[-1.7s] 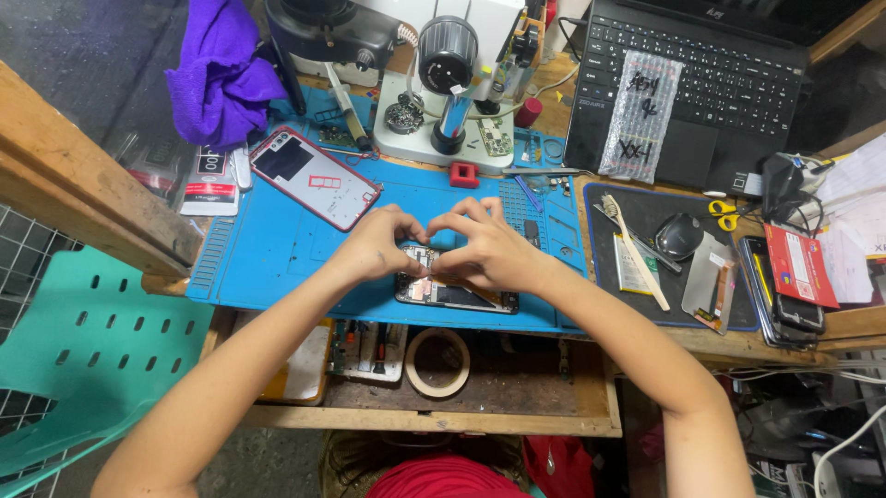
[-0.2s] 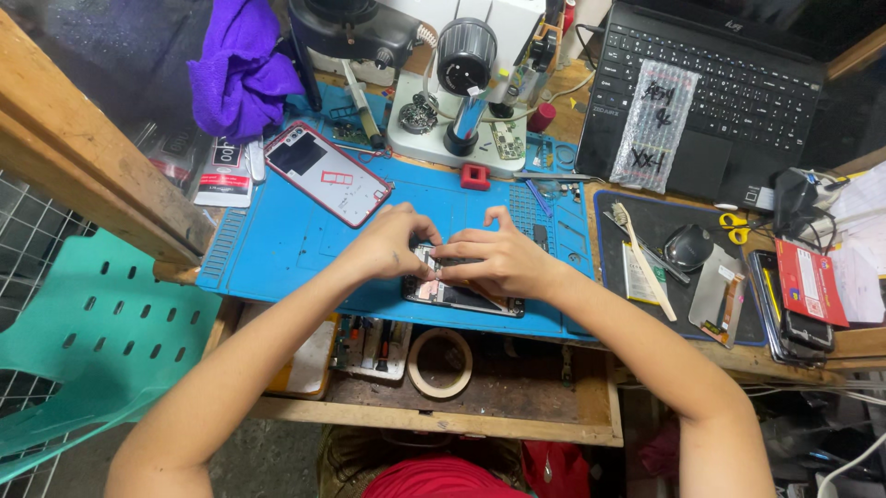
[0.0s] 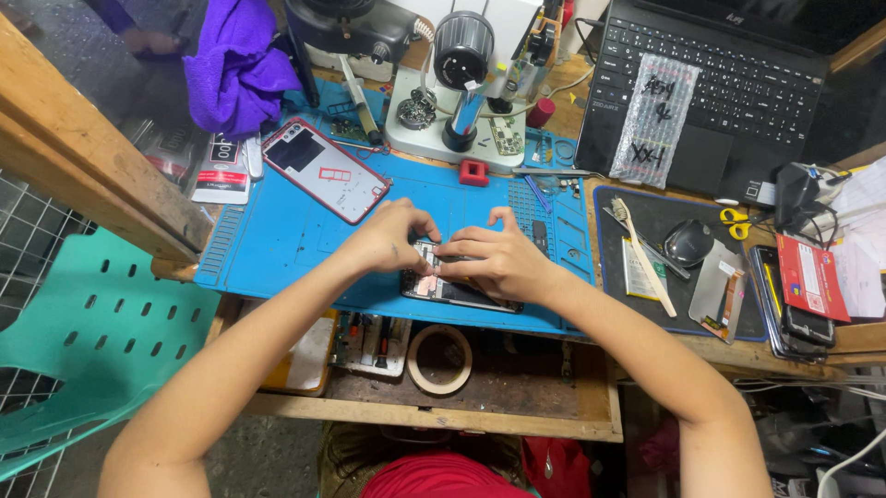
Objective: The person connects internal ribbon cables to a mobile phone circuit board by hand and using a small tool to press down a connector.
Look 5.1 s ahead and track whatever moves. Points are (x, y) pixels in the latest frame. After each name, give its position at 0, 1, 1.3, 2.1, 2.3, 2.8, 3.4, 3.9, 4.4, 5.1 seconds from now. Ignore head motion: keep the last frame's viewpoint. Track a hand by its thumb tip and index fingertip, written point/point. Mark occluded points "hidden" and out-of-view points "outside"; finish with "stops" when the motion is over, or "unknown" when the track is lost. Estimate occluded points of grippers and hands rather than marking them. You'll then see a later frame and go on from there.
right hand: (464, 273)/(438, 274) (463, 279)/(438, 275) (461, 279)/(438, 274) (437, 267)/(436, 244) (439, 271)/(430, 239) (442, 271)/(432, 240) (441, 274)/(425, 245) (445, 275)/(429, 247) stops

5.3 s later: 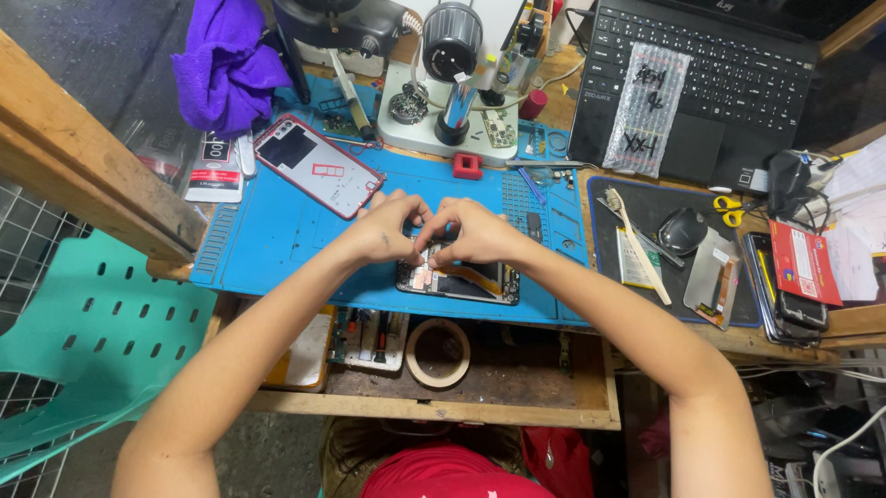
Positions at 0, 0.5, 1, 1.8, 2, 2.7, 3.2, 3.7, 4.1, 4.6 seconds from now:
left hand: (420, 268)/(427, 227) (422, 272)/(428, 228) (424, 268)/(428, 225) (424, 270)/(430, 222) (425, 271)/(430, 222) (421, 268)/(428, 229) (424, 295)/(423, 232) (417, 302)/(428, 240) (417, 303)/(428, 240) (415, 302)/(429, 250)
right hand: (433, 271)/(419, 252) (431, 270)/(420, 249) (431, 267)/(423, 245) (435, 268)/(426, 246) (435, 268)/(427, 247) (438, 272)/(428, 263) (438, 270)/(433, 261) (460, 271)/(434, 263) (455, 280)/(447, 278) (456, 271)/(437, 269)

